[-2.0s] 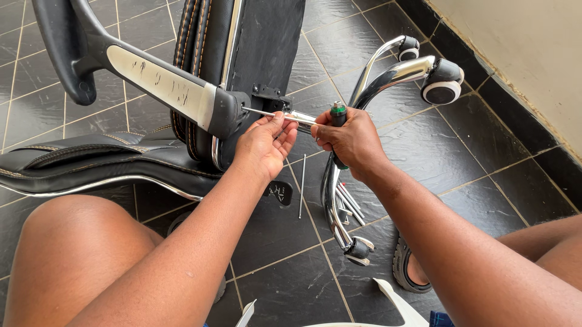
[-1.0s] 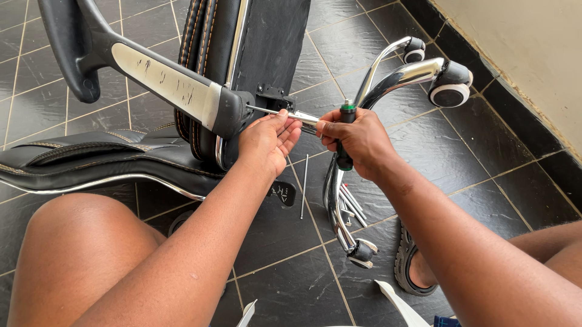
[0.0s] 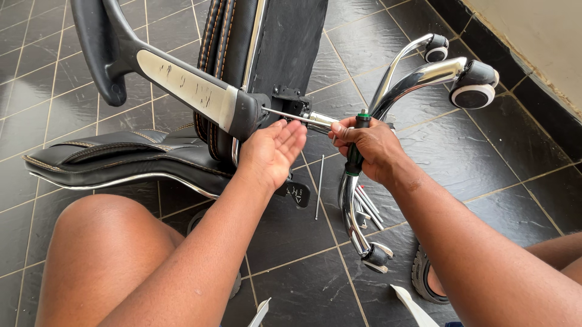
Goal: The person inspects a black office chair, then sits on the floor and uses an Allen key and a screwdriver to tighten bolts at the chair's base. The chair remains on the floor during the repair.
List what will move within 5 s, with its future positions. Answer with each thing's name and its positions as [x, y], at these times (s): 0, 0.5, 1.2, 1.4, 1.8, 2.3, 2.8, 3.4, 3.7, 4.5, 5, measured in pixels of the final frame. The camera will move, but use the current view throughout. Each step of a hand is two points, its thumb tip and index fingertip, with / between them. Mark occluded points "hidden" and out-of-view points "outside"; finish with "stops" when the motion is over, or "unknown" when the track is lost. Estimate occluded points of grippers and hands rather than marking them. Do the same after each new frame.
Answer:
green and black screwdriver handle: [357, 144] [356, 144] [354, 146] [352, 145] [351, 141] [351, 132] [365, 150] [352, 145] [355, 143] [350, 142] [331, 156]
left hand: [281, 122]/[287, 121] [274, 133]/[279, 144] [295, 128]/[297, 120] [304, 123]/[307, 116] [299, 120]/[301, 117] [300, 121]/[304, 119] stops
right hand: [332, 125]/[336, 129] [333, 122]/[336, 129] [333, 130]/[337, 130] [327, 134]/[331, 132] [324, 142]/[334, 127] [323, 136]/[335, 129] [339, 151]/[349, 146] [344, 162]/[356, 142] [355, 158]/[365, 136] [345, 152]/[354, 132] [328, 163]/[324, 139]

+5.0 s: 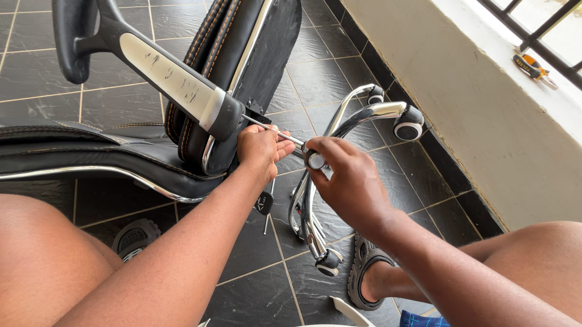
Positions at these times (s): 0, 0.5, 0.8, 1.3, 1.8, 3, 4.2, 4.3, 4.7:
green and black screwdriver handle: [315, 159] [321, 138] [329, 121] [326, 119] [323, 127] [318, 142] [316, 158] [314, 160] [305, 171]
long silver Allen key: [275, 131] [277, 131] [280, 130] [281, 133] [281, 134] [282, 134] [288, 136] [287, 134] [282, 131]
left hand: [274, 126]/[278, 129] [275, 125]/[279, 128] [273, 127]/[279, 126] [273, 129]/[283, 130] [262, 117]/[281, 129] [264, 134]/[281, 131] [269, 135]/[285, 133] [268, 133]/[284, 132] [259, 123]/[278, 129]
right hand: [310, 165]/[310, 143] [306, 147]/[318, 132] [320, 113]/[338, 104] [334, 94]/[321, 120] [326, 107]/[333, 96] [296, 151]/[319, 129] [302, 157]/[306, 163] [301, 160]/[301, 170] [294, 167]/[291, 181]

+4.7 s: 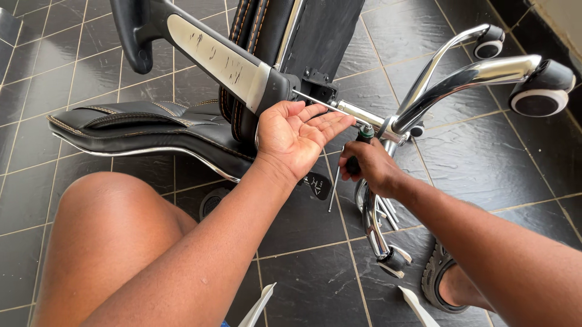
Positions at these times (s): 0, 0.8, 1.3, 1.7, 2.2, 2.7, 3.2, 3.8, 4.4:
green and black screwdriver handle: [358, 152] [354, 147] [355, 149] [358, 142] [356, 139] [359, 137] [370, 126] [390, 92] [376, 135]
left hand: [300, 104]/[326, 106] [294, 90]/[327, 101] [315, 102]/[322, 97] [315, 92]/[325, 96] [309, 97]/[322, 99] [311, 90]/[325, 115] [259, 73]/[315, 118] [258, 75]/[324, 122] [257, 74]/[328, 111]
right hand: [346, 148]/[343, 164] [343, 157]/[336, 155] [352, 133]/[344, 171] [363, 145]/[339, 167] [353, 136]/[337, 148] [356, 128]/[343, 137] [366, 109]/[360, 108] [374, 86]/[411, 46] [381, 114]/[379, 109]

